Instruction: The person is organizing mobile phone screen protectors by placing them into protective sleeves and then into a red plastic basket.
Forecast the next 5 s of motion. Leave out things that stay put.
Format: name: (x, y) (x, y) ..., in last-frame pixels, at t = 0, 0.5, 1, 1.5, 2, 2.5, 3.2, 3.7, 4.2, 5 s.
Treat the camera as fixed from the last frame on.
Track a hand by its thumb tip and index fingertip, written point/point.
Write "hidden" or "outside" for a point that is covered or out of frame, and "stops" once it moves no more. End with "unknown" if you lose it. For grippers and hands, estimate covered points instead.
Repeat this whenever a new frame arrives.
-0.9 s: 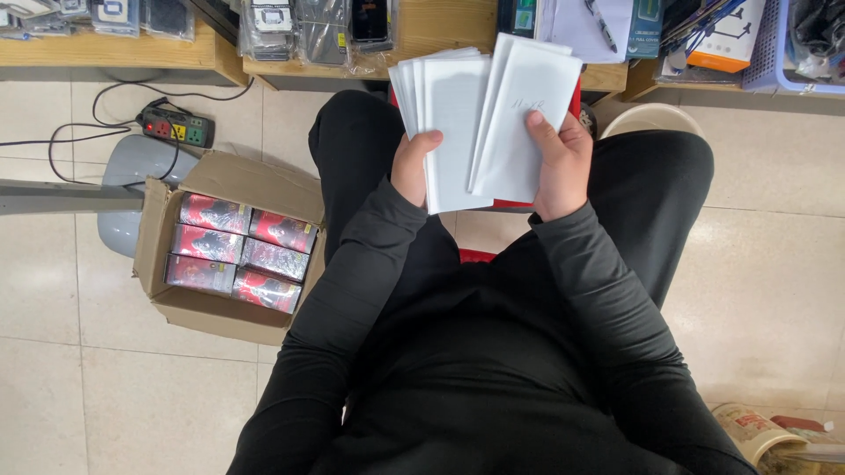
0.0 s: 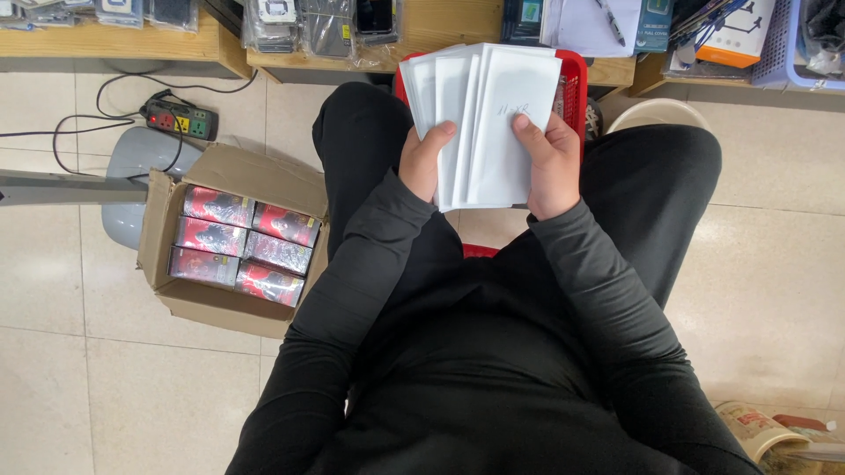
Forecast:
stack of white screen protector sleeves: (486, 125) (495, 119) (484, 129) (490, 123) (486, 126) (494, 116) (484, 119) (480, 122) (480, 121) (361, 208)
left hand: (458, 115)/(445, 96) (451, 113)/(455, 94) (474, 120)/(459, 93) (455, 118)/(452, 99) (474, 125)/(463, 97) (451, 123)/(448, 105) (470, 126)/(455, 96) (457, 116)/(448, 99) (460, 114)/(456, 106) (372, 218)/(359, 186)
right hand: (517, 103)/(515, 106) (544, 93)/(538, 93) (509, 107)/(506, 113) (529, 96)/(523, 102) (515, 104)/(509, 106) (537, 94)/(529, 97) (524, 99)/(518, 103) (517, 101)/(511, 105) (523, 103)/(514, 104) (360, 226)/(361, 185)

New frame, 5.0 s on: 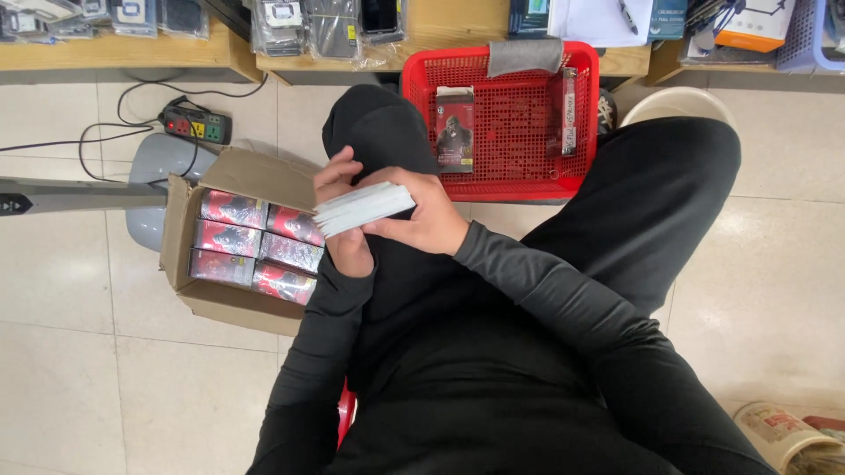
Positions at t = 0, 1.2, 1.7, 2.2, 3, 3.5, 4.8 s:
stack of white screen protector sleeves: (364, 208) (576, 129) (506, 296) (541, 295) hidden hidden hidden
red and black screen protector box: (454, 129) (514, 95) (427, 291) (458, 331) (472, 321) (471, 316) (472, 273)
left hand: (375, 219)/(362, 186) (519, 145)/(506, 82) (436, 298)/(418, 279) (466, 356)/(431, 312) (464, 343)/(433, 305) (450, 357)/(432, 340) (446, 320)/(408, 293)
right hand: (364, 226)/(364, 184) (579, 109)/(583, 108) (507, 297)/(517, 282) (519, 322)/(528, 283) (495, 347)/(502, 308) (499, 321)/(503, 304) (500, 264)/(502, 259)

